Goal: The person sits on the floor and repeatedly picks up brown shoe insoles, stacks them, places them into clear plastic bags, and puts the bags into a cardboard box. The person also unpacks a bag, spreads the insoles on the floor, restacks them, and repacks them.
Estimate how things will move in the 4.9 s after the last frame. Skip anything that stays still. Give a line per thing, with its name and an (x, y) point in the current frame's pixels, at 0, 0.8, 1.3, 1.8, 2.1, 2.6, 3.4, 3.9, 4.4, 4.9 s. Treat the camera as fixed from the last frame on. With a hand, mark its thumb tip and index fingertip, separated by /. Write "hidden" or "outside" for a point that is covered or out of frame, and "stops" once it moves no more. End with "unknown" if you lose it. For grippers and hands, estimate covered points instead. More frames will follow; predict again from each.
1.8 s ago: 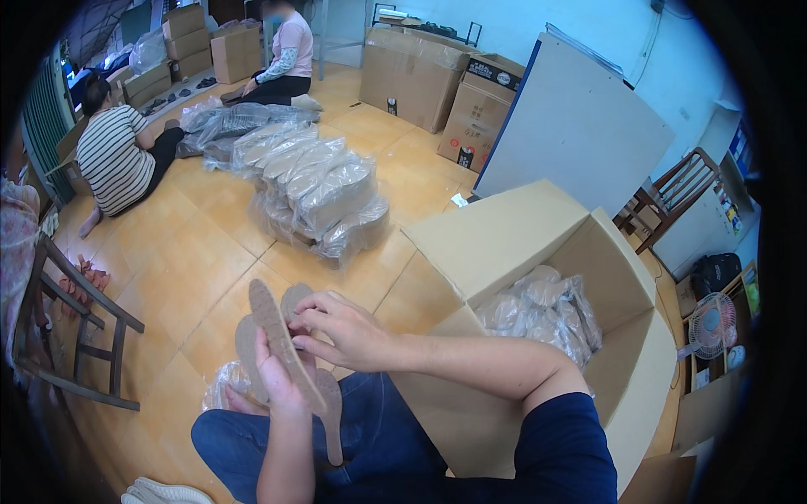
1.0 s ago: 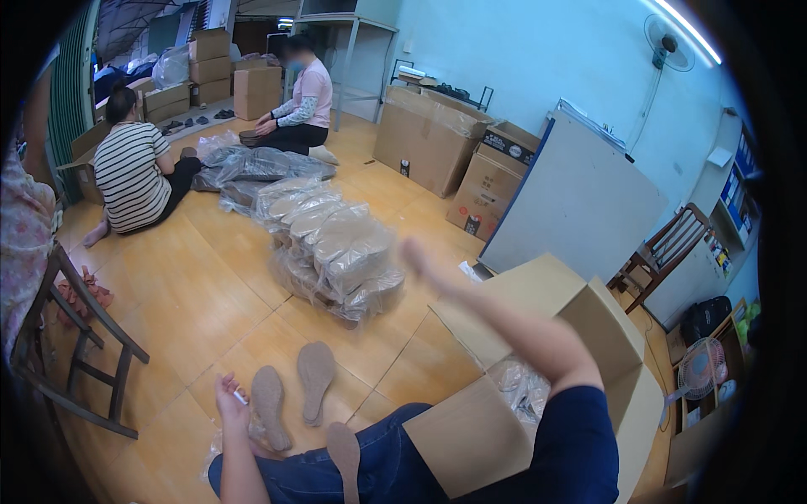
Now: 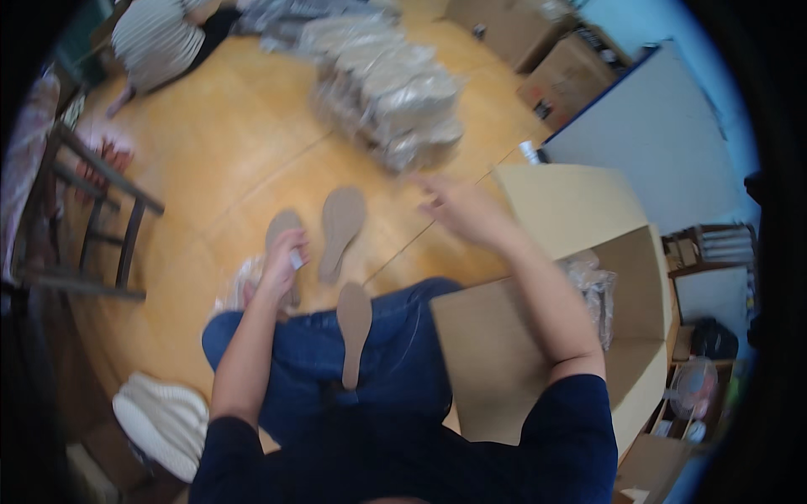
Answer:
brown insole: (353, 328) (353, 328) (349, 325) (436, 160) (421, 187) (466, 138) (454, 153) hidden hidden hidden
small white chalk stick: (296, 260) (392, 256) (392, 243) (393, 234) (394, 229) (395, 224) (409, 244) stops
stack of brown insoles: (282, 242) (282, 242) (282, 242) (282, 242) (282, 242) (282, 242) (282, 242) (282, 242) (282, 242) (294, 256)
left hand: (300, 237)/(305, 233) (379, 261)/(373, 249) (368, 291)/(344, 274) (403, 208)/(406, 197) (396, 217)/(396, 203) (397, 234)/(394, 228) (401, 272)/(394, 265) (349, 263)/(345, 257) (276, 239)/(259, 239) (295, 247)/(287, 252)
right hand: (423, 213)/(414, 189) (405, 212)/(399, 186) (414, 206)/(412, 183) (438, 169)/(436, 174) (449, 198)/(445, 198) (476, 148)/(474, 158) (465, 152)/(460, 160) (526, 31)/(529, 29) (399, 186)/(394, 164) (389, 207)/(384, 186)

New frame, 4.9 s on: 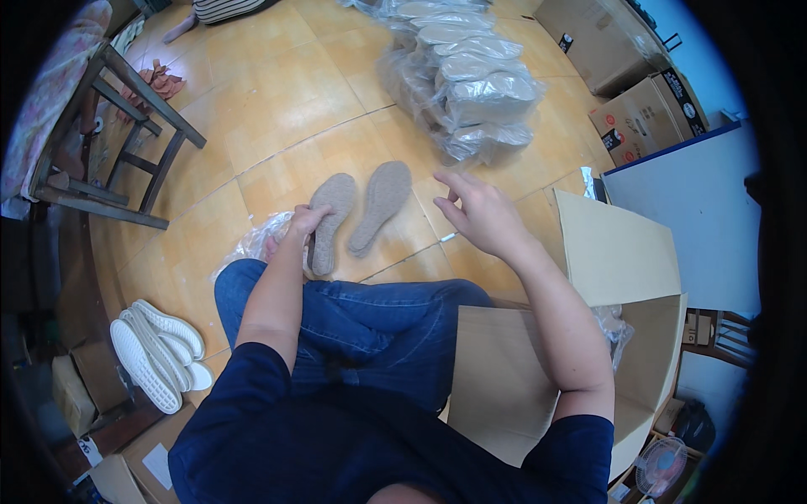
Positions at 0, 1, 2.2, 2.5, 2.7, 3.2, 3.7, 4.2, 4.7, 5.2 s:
stack of brown insoles: (329, 219) (349, 213) (414, 270) (398, 262) (385, 251) (376, 248) (411, 252) (394, 247) (369, 254) (412, 256)
left hand: (332, 210)/(322, 212) (347, 197)/(349, 164) (351, 238)/(392, 196) (344, 236)/(387, 196) (339, 236)/(381, 196) (346, 235)/(369, 196) (378, 241)/(374, 198) (370, 238)/(365, 193) (340, 236)/(383, 194) (394, 247)/(380, 195)
right hand: (442, 201)/(441, 177) (424, 186)/(440, 151) (420, 241)/(405, 206) (462, 200)/(458, 165) (476, 187)/(502, 138) (476, 183)/(496, 151) (429, 219)/(431, 187) (445, 200)/(452, 159) (478, 181)/(490, 143) (434, 218)/(437, 178)

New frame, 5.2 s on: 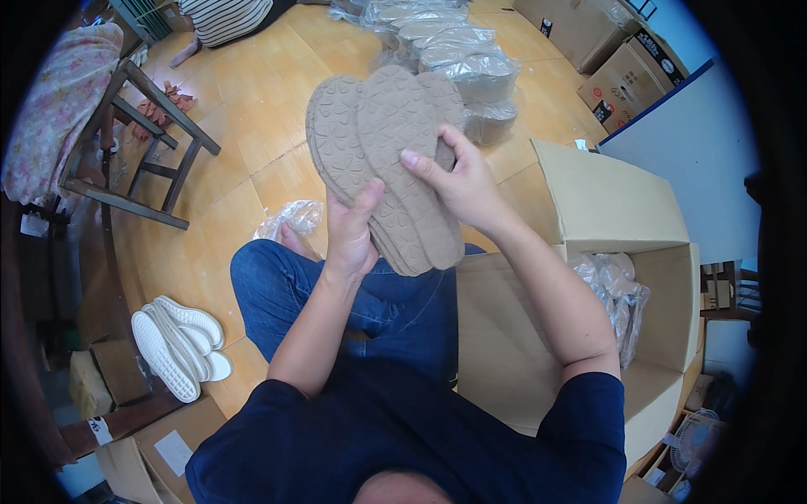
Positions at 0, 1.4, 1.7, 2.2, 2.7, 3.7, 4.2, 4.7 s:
stack of brown insoles: (385, 166) (374, 170) (359, 170) (382, 158) (372, 158) (369, 162) (361, 159) (386, 154)
left hand: (379, 181)/(367, 148) (352, 182)/(361, 146) (347, 178)/(364, 145) (371, 170)/(353, 141) (343, 174)/(356, 150) (291, 171)/(356, 145) (281, 176)/(344, 143) (349, 162)/(335, 134)
right hand: (410, 154)/(413, 129) (425, 147)/(424, 114) (427, 141)/(445, 108) (415, 148)/(440, 106) (420, 150)/(438, 108) (428, 150)/(436, 110) (452, 134)/(445, 110) (448, 148)/(427, 129)

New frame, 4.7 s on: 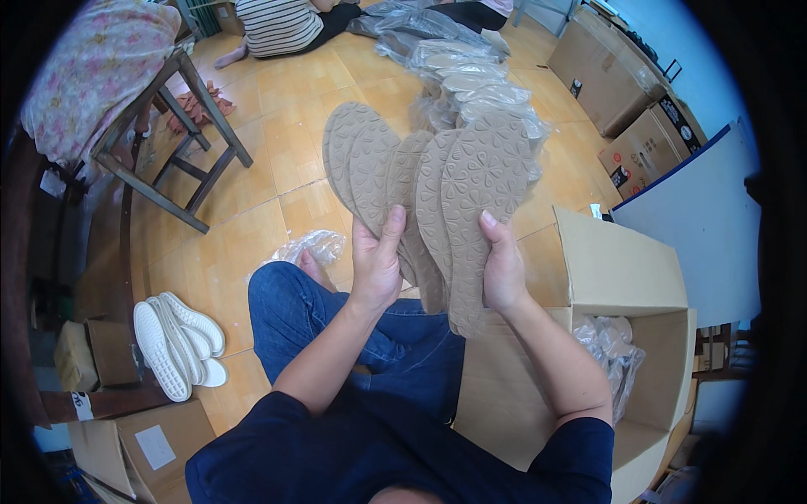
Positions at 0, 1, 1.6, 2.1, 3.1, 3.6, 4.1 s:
stack of brown insoles: (426, 207) (468, 216) (445, 224) (493, 205) (446, 210) (435, 212) (445, 205)
left hand: (392, 209)/(381, 179) (326, 205)/(387, 183) (374, 196)/(404, 182) (416, 231)/(406, 205) (357, 210)/(411, 198) (414, 215)/(385, 183) (355, 206)/(395, 186)
right hand: (483, 211)/(464, 188) (522, 181)/(486, 172) (503, 187)/(470, 181) (531, 174)/(504, 164) (496, 191)/(490, 173) (474, 212)/(475, 181) (488, 195)/(489, 173)

